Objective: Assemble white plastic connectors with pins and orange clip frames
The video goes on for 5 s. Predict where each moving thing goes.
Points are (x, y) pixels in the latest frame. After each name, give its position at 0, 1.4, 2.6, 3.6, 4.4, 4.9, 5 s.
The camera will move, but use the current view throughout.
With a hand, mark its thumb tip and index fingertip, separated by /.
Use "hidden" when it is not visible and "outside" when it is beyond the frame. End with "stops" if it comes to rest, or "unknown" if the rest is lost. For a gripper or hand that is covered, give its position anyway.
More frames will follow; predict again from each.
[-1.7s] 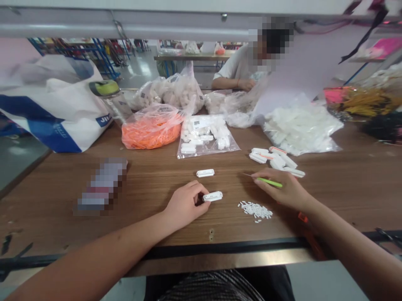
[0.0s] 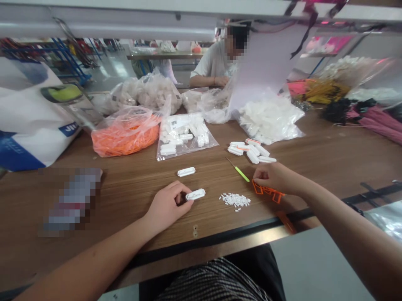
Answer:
orange clip frame: (257, 187) (201, 198) (200, 198) (199, 198) (196, 192) stops
left hand: (190, 199)/(191, 198) (200, 198)/(203, 180) (201, 198)/(204, 188) (200, 193)/(203, 189) (197, 189)/(198, 186) stops
right hand: (257, 179)/(259, 184) (204, 189)/(205, 194) (205, 191)/(205, 194) (206, 192)/(202, 194) (205, 197)/(201, 197) (201, 204)/(198, 209) (202, 205)/(197, 210)

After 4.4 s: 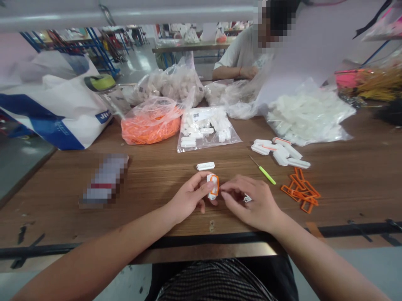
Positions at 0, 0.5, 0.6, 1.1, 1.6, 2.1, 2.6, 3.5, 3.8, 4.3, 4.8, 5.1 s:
right hand: (224, 192)/(220, 192) (220, 199)/(215, 203) (220, 200)/(214, 204) (222, 201)/(215, 205) (223, 187)/(222, 186) (218, 194)/(221, 199) (222, 190)/(223, 198) (220, 190)/(216, 187) (219, 192)/(215, 193) (218, 196)/(210, 195) (218, 198)/(214, 203) (217, 198)/(211, 201)

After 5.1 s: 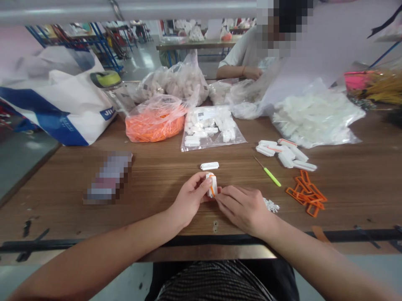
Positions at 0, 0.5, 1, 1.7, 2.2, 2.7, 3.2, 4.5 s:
white plastic connector: (212, 185) (216, 189) (221, 190) (225, 191) (224, 187) (220, 187) (223, 189) (224, 198)
orange clip frame: (212, 186) (215, 188) (220, 190) (223, 190) (223, 186) (219, 185) (223, 188) (223, 196)
left hand: (215, 180)/(215, 180) (219, 183)/(220, 180) (222, 197)/(227, 181) (220, 197)/(227, 182) (222, 196)/(227, 182) (218, 193)/(223, 183) (221, 201)/(228, 182) (222, 198)/(229, 195)
right hand: (222, 199)/(215, 201) (215, 201)/(222, 196) (224, 191)/(217, 178) (225, 182)/(228, 184) (227, 178)/(230, 181) (224, 183)/(230, 185) (230, 181)/(230, 184) (226, 188)/(224, 192)

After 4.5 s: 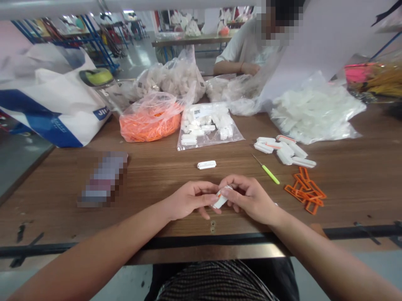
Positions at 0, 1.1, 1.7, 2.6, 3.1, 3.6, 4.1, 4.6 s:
white plastic connector: (221, 198) (220, 200) (215, 188) (215, 189) (216, 189) (211, 183) stops
green-handled pick tool: (268, 171) (268, 171) (264, 165) (253, 169) (252, 174) (253, 176) (250, 196) (256, 189)
orange clip frame: (220, 196) (220, 198) (214, 187) (215, 187) (215, 187) (211, 183) stops
left hand: (219, 198)/(226, 195) (220, 204)/(227, 195) (214, 192)/(218, 178) (213, 191)/(222, 176) (215, 191)/(222, 175) (209, 182)/(218, 171) stops
right hand: (223, 187)/(221, 192) (226, 187)/(220, 186) (264, 167)/(263, 168) (248, 163)/(243, 173) (242, 167)/(240, 176) (243, 173)/(239, 180) (237, 190)/(232, 195) (243, 184)/(238, 194)

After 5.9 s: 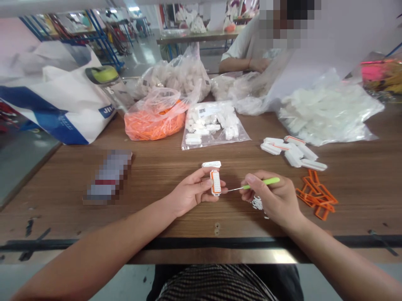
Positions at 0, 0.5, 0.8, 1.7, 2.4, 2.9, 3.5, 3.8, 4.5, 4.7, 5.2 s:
white plastic connector: (215, 182) (216, 183) (217, 183) (219, 185) (221, 189) (218, 185) stops
green-handled pick tool: (256, 184) (260, 188) (258, 188) (262, 193) (265, 192) (265, 197) (260, 198) (260, 200) (263, 203) (261, 202) (260, 196)
orange clip frame: (215, 182) (215, 182) (217, 182) (220, 184) (222, 188) (218, 184) stops
left hand: (213, 182)/(218, 171) (216, 184)/(217, 172) (216, 185)/(218, 171) (219, 189)/(221, 173) (220, 191)/(225, 174) (217, 186)/(221, 171) (217, 185)/(220, 171) (217, 186)/(219, 171) (218, 187)/(221, 170) stops
right hand: (245, 176)/(242, 188) (249, 180)/(245, 192) (247, 181)/(243, 192) (252, 184)/(245, 193) (255, 183)/(248, 192) (253, 186)/(245, 196) (249, 188)/(245, 202) (248, 190)/(244, 203) (251, 192)/(244, 202) (249, 191)/(243, 200) (250, 187)/(244, 198)

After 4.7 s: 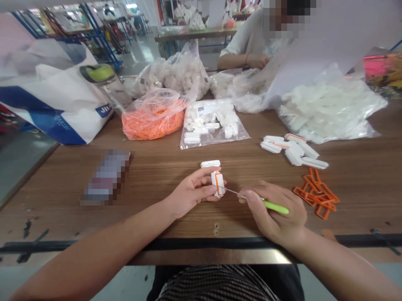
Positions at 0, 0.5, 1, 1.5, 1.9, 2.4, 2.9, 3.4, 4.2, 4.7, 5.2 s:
green-handled pick tool: (261, 202) (259, 196) (259, 199) (255, 200) (264, 191) (264, 194) (258, 195) (264, 192) (254, 214) (257, 201) (257, 199)
left hand: (217, 189)/(220, 170) (217, 189)/(220, 170) (216, 185)/(217, 170) (213, 183)/(216, 168) (210, 184)/(220, 169) (212, 186)/(222, 171) (213, 188)/(223, 173) (215, 190)/(225, 175) (213, 185)/(221, 172) stops
right hand: (248, 191)/(242, 201) (250, 187)/(243, 199) (249, 188)/(244, 201) (242, 191)/(237, 202) (248, 182)/(242, 196) (247, 185)/(241, 198) (245, 187)/(240, 199) (252, 182)/(243, 191) (241, 203)/(234, 213) (244, 191)/(238, 205) (245, 189)/(239, 203)

